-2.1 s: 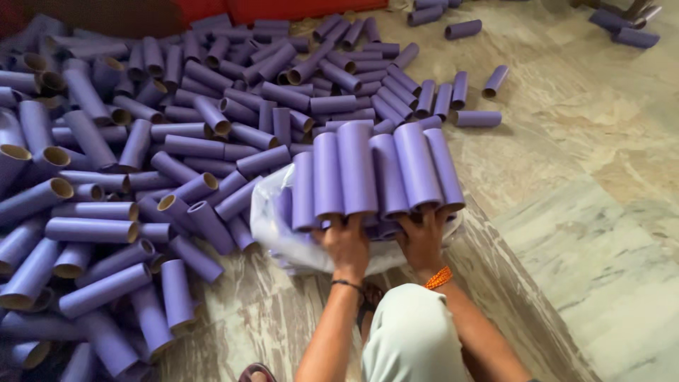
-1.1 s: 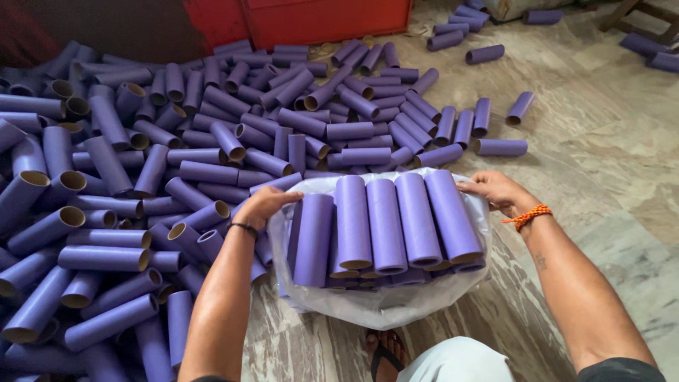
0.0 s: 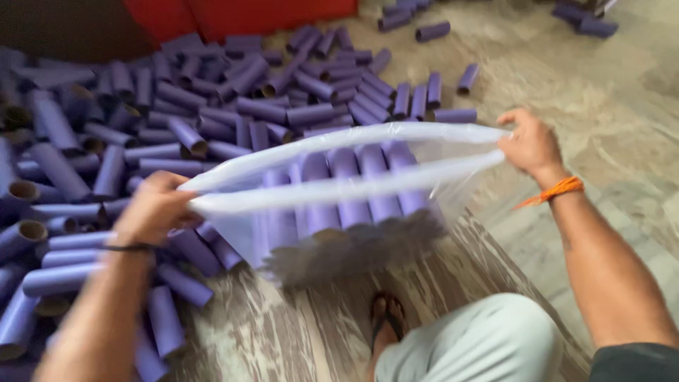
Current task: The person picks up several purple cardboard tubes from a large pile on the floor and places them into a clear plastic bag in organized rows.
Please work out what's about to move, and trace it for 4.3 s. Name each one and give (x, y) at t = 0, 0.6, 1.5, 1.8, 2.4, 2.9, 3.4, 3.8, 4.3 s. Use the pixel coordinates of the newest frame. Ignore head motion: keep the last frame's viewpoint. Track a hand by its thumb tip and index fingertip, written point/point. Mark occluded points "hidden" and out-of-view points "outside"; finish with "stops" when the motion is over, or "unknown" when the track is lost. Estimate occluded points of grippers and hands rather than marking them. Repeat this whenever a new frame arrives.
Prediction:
clear plastic bag: (348, 207) (349, 193) (381, 190) (364, 202) (351, 199) (311, 221) stops
bunch of purple cardboard tubes: (395, 180) (393, 164) (421, 166) hidden hidden hidden hidden hidden hidden
purple cardboard tube: hidden hidden (386, 168) (357, 185) hidden hidden hidden hidden hidden
bunch of purple cardboard tubes: hidden hidden hidden hidden hidden hidden (96, 295) (101, 319) (192, 295)
left hand: (210, 195)/(207, 191) (419, 200)/(428, 164) (276, 176)/(259, 164) (230, 182)/(232, 179) (203, 190)/(205, 180) outside outside outside outside
right hand: (487, 143)/(485, 128) (492, 154)/(486, 145) (401, 213)/(384, 167) (375, 208)/(354, 186) (276, 219)/(257, 210) (172, 306)/(134, 294) (124, 291)/(107, 270) (127, 313)/(114, 329) (207, 297)/(201, 299)

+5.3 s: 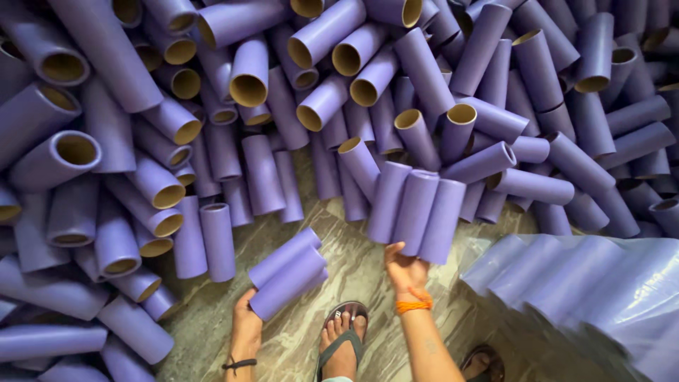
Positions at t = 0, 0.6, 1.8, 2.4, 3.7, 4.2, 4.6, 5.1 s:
clear plastic bag: (589, 308) (589, 308) (589, 308) (589, 308) (645, 331) outside outside outside
bunch of purple cardboard tubes: (289, 274) (249, 196) (326, 253) outside outside stops
bunch of purple cardboard tubes: (416, 212) (396, 190) (435, 272) outside outside stops
left hand: (264, 295)/(263, 285) (242, 233)/(243, 220) (331, 263)/(341, 257) outside outside outside outside outside
right hand: (431, 242)/(420, 229) (393, 221)/(408, 208) (429, 296)/(420, 281) outside outside outside outside outside

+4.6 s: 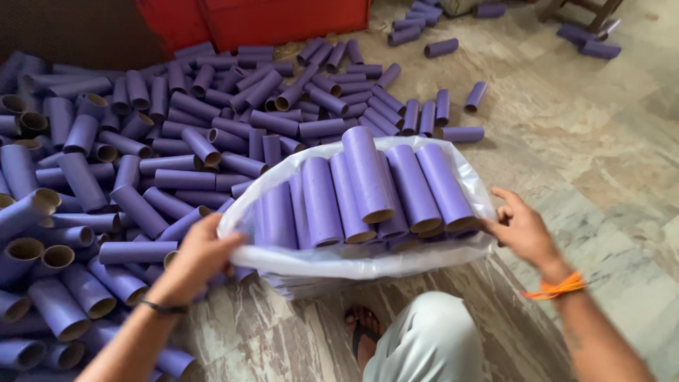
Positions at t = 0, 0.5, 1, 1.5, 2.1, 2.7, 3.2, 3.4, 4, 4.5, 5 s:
clear plastic bag: (359, 223) (360, 212) (376, 213) (307, 250) stops
purple cardboard tube: (367, 175) (367, 175) (307, 201) hidden hidden hidden hidden hidden hidden hidden hidden
bunch of purple cardboard tubes: hidden hidden hidden hidden hidden (157, 313) (140, 324) (131, 320) (136, 326) (140, 327) (213, 308)
left hand: (247, 230)/(247, 223) (203, 200)/(201, 201) (224, 169)/(229, 169) outside outside outside outside outside outside outside outside
right hand: (479, 221)/(489, 192) (508, 151)/(511, 127) (321, 220)/(304, 203) (230, 378)/(215, 364) (102, 324)/(93, 289) (135, 319)/(139, 313) (137, 326)/(123, 343) (132, 323)/(118, 342) (138, 331)/(133, 339) (143, 330)/(135, 341) (204, 334)/(205, 320)

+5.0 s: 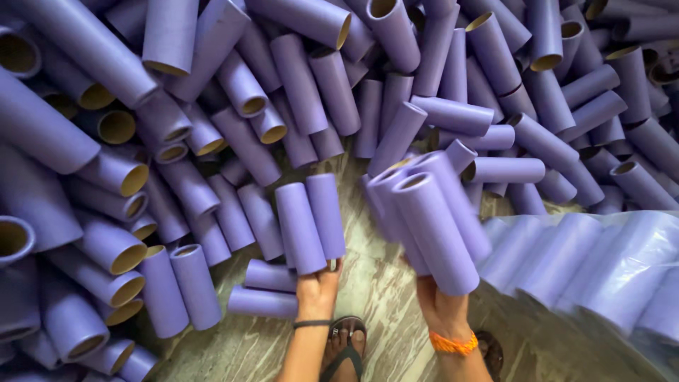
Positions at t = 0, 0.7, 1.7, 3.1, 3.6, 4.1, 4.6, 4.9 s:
clear plastic bag: (589, 292) (589, 292) (589, 292) outside outside outside outside outside
bunch of purple cardboard tubes: (311, 223) (250, 227) (348, 249) outside stops
bunch of purple cardboard tubes: (430, 218) (442, 217) (445, 267) outside stops
left hand: (303, 253)/(309, 245) (251, 263)/(240, 254) (364, 264)/(370, 264) outside outside outside outside outside
right hand: (431, 250)/(431, 231) (459, 241)/(451, 225) (432, 284)/(424, 275) outside outside outside outside outside

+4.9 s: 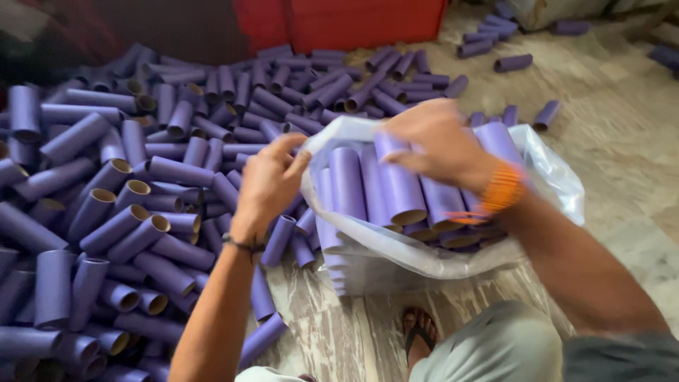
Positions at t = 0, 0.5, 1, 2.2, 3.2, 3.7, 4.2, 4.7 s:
clear plastic bag: (435, 212) (425, 199) (426, 197) (437, 210) stops
bunch of purple cardboard tubes: (472, 183) (474, 167) (452, 171) hidden hidden hidden hidden hidden
bunch of purple cardboard tubes: hidden hidden hidden hidden outside outside (219, 352) (187, 338)
left hand: (308, 155)/(304, 135) (541, 191)/(546, 170) (559, 201)/(559, 180) (249, 284)/(234, 269) outside outside outside outside
right hand: (408, 166)/(400, 138) (617, 178)/(610, 170) (618, 168)/(620, 160) (405, 363)/(383, 350) outside outside (238, 343)/(234, 345) (206, 323)/(200, 319)

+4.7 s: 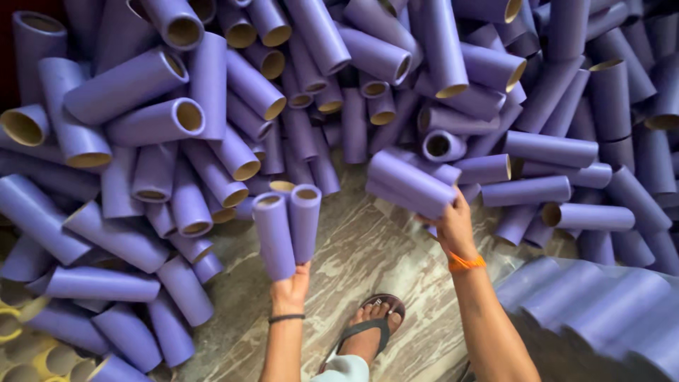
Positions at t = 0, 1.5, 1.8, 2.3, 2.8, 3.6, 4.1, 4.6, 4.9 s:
clear plastic bag: (599, 324) (599, 324) (599, 324) (599, 324) (599, 324) (599, 324) (599, 324) outside outside
bunch of purple cardboard tubes: (286, 228) (399, 228) (378, 241) (417, 265) outside hidden hidden hidden hidden
bunch of purple cardboard tubes: (414, 184) (478, 243) (541, 233) (511, 304) hidden hidden hidden hidden hidden
left hand: (278, 251)/(282, 239) (372, 251)/(369, 241) (351, 258)/(348, 246) (417, 272)/(423, 272) outside unknown
right hand: (439, 197)/(435, 185) (445, 261)/(461, 260) (518, 260)/(535, 254) (484, 306)/(479, 289) outside unknown

